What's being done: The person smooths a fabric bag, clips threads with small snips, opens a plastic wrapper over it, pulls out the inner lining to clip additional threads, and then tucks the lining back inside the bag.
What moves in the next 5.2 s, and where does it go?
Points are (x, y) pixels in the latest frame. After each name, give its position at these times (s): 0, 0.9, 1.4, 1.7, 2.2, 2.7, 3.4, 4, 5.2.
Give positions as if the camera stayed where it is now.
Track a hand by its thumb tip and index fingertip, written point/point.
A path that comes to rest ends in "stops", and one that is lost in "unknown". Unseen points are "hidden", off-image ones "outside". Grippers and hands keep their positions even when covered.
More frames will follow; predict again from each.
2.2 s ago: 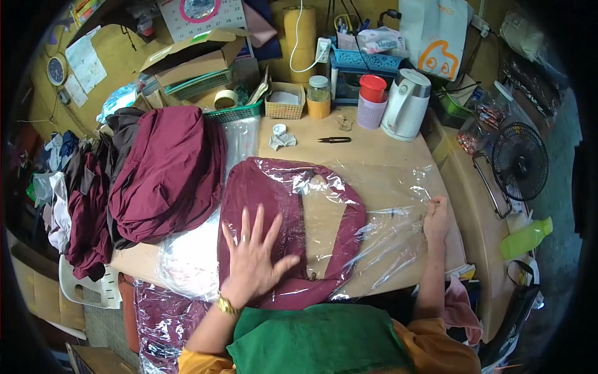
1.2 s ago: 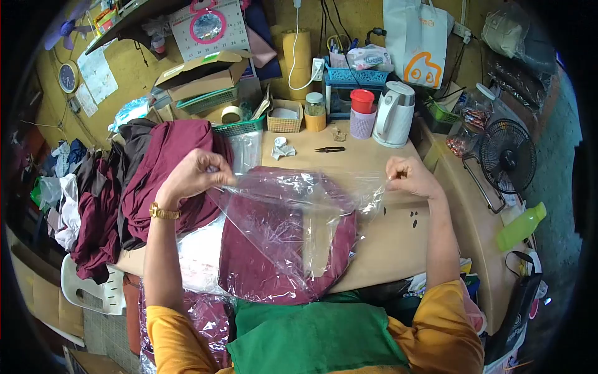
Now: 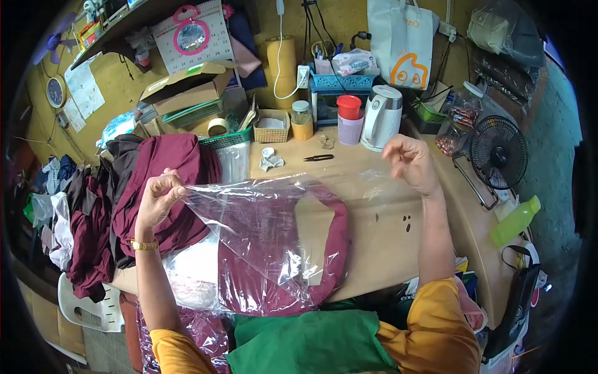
clear plastic wrapper: (285, 229) (280, 236) (276, 238) (288, 238) (284, 238) (278, 238) (276, 244) (278, 244) (285, 242)
left hand: (187, 191)/(179, 199) (146, 171)/(162, 182) (159, 186)/(165, 198) (178, 208)/(171, 213) (167, 211)/(169, 216) (164, 211)/(166, 212) (247, 212)/(225, 184) (290, 245)/(296, 235) (294, 253)/(290, 252)
right hand: (385, 163)/(390, 164) (432, 154)/(414, 164) (367, 214)/(375, 209) (387, 188)/(393, 187) (425, 178)/(410, 187) (388, 173)/(395, 170) (335, 183)/(338, 169) (314, 197)/(314, 196) (323, 207)/(329, 200)

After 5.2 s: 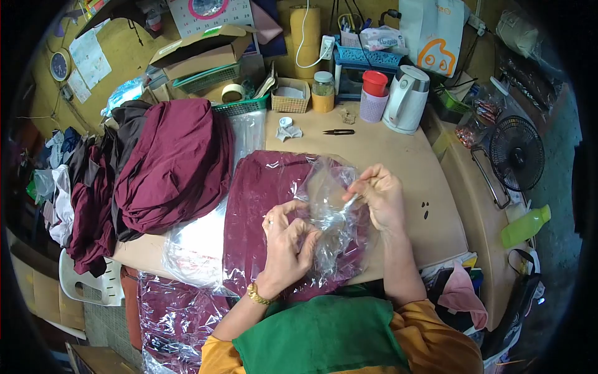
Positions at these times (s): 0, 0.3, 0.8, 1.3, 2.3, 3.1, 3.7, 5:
clear plastic wrapper: (306, 220) (299, 216) (298, 219) (298, 220) (298, 220) (308, 222) (316, 218) (331, 225)
left hand: (315, 233)/(311, 231) (309, 244)/(305, 240) (328, 235)/(316, 209) (317, 224)/(314, 222) (324, 237)/(326, 222) (329, 234)/(336, 226) (302, 228)/(288, 204) (300, 226)/(285, 204)
right hand: (351, 184)/(358, 178) (323, 240)/(325, 235) (334, 209)/(323, 211) (344, 232)/(343, 229) (339, 234)/(341, 237) (375, 183)/(371, 190) (382, 218)/(388, 222) (393, 175)/(401, 167)

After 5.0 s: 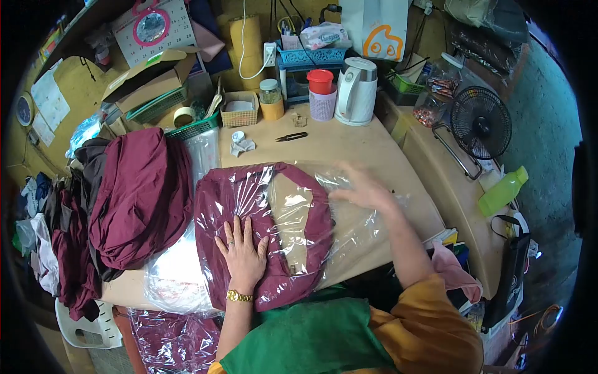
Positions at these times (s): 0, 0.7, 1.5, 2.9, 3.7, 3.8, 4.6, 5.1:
clear plastic wrapper: (294, 232) (276, 223) (255, 228) (225, 258) (251, 256) (257, 255) (138, 366) (175, 367)
maroon fabric shoulder bag: (254, 236) (246, 239) (301, 213) (269, 226) (289, 228) (295, 225) (147, 351) (177, 354)
left hand: (265, 238)/(247, 219) (324, 187)/(328, 184) (178, 285)/(171, 273) (159, 273)/(161, 282) (189, 277)/(192, 289) (193, 272)/(196, 286) unknown
right hand: (348, 171)/(356, 161) (368, 182)/(354, 160) (305, 236)/(305, 202) unknown

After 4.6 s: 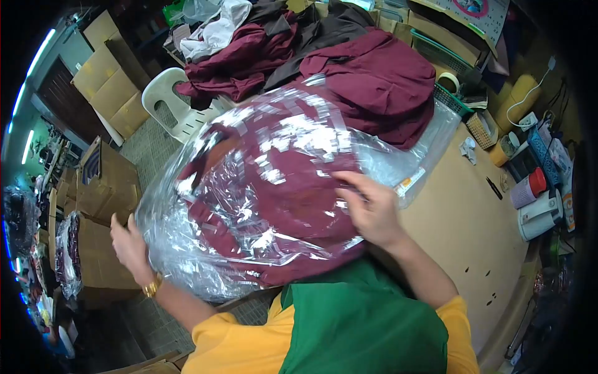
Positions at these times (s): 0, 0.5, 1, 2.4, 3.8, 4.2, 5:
clear plastic wrapper: (250, 192) (238, 215) (266, 213) stops
maroon fabric shoulder bag: (280, 192) (254, 209) (274, 208) stops
small black thread snips: (494, 188) (494, 188) (494, 187) (478, 246) (455, 212) (457, 220) (457, 213)
maroon fabric bag with dark lining: (369, 79) (369, 79) (369, 79) (439, 247) (449, 261) stops
left hand: (129, 216)/(114, 213) (221, 201)/(203, 187) (297, 129)/(301, 104) (385, 196)/(390, 179) (410, 171)/(413, 172) (440, 201)/(438, 204) (432, 193)/(435, 202)
right hand: (342, 193)/(341, 174) (285, 236)/(283, 212) (488, 186)/(495, 181) (480, 251)/(477, 239) (447, 209)/(452, 211) (447, 210)/(452, 215) (455, 223)/(469, 209)

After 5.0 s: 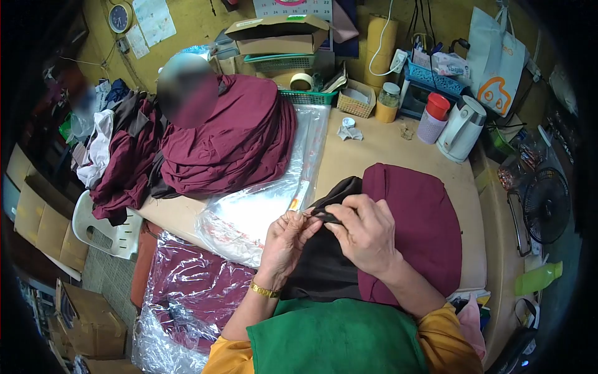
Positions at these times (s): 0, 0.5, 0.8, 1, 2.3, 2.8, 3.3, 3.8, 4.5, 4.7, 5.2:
small black thread snips: (329, 217) (342, 212) (332, 223) (331, 223) (302, 209) (315, 205) (328, 202) (345, 200) (349, 198) (353, 196) (343, 198)
maroon fabric bag with dark lining: (388, 238) (390, 239) (387, 239) (387, 237) (363, 242) (376, 239) (378, 238) (381, 237) stops
left hand: (296, 213)/(307, 216) (295, 215)/(297, 206) (309, 214)/(312, 213) (302, 214)/(305, 217) (278, 205)/(285, 208) (291, 205)/(294, 210) (294, 208)/(299, 212) (313, 201)/(316, 199) (302, 195)/(308, 202) (300, 197)/(308, 194) (308, 198)/(308, 192)
right hand: (333, 227)/(333, 209) (327, 213)/(331, 209) (332, 220)/(327, 214) (327, 222)/(324, 215) (311, 219)/(308, 202) unknown

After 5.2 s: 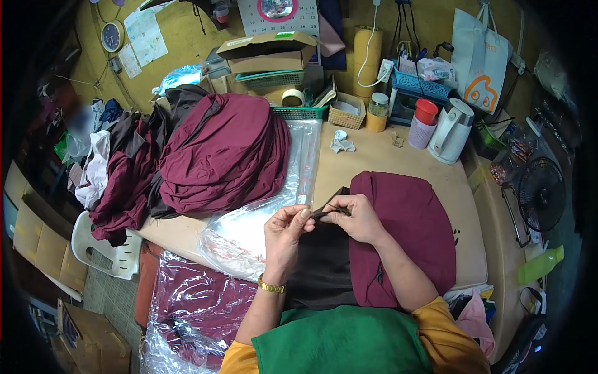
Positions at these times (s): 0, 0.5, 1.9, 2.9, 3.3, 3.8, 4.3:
small black thread snips: (340, 209) (342, 212) (320, 220) (359, 195) (344, 190) (328, 210) (328, 207)
left hand: (306, 211)/(307, 206) (307, 213)/(311, 210) (298, 212)/(302, 219) (314, 210)/(315, 213) (300, 207)/(308, 217) stops
right hand: (321, 221)/(322, 210) (318, 214)/(323, 221) (330, 224)/(332, 219) (334, 197)/(342, 207) (335, 201)/(344, 188) (332, 216)/(333, 205) (331, 214)/(334, 201)

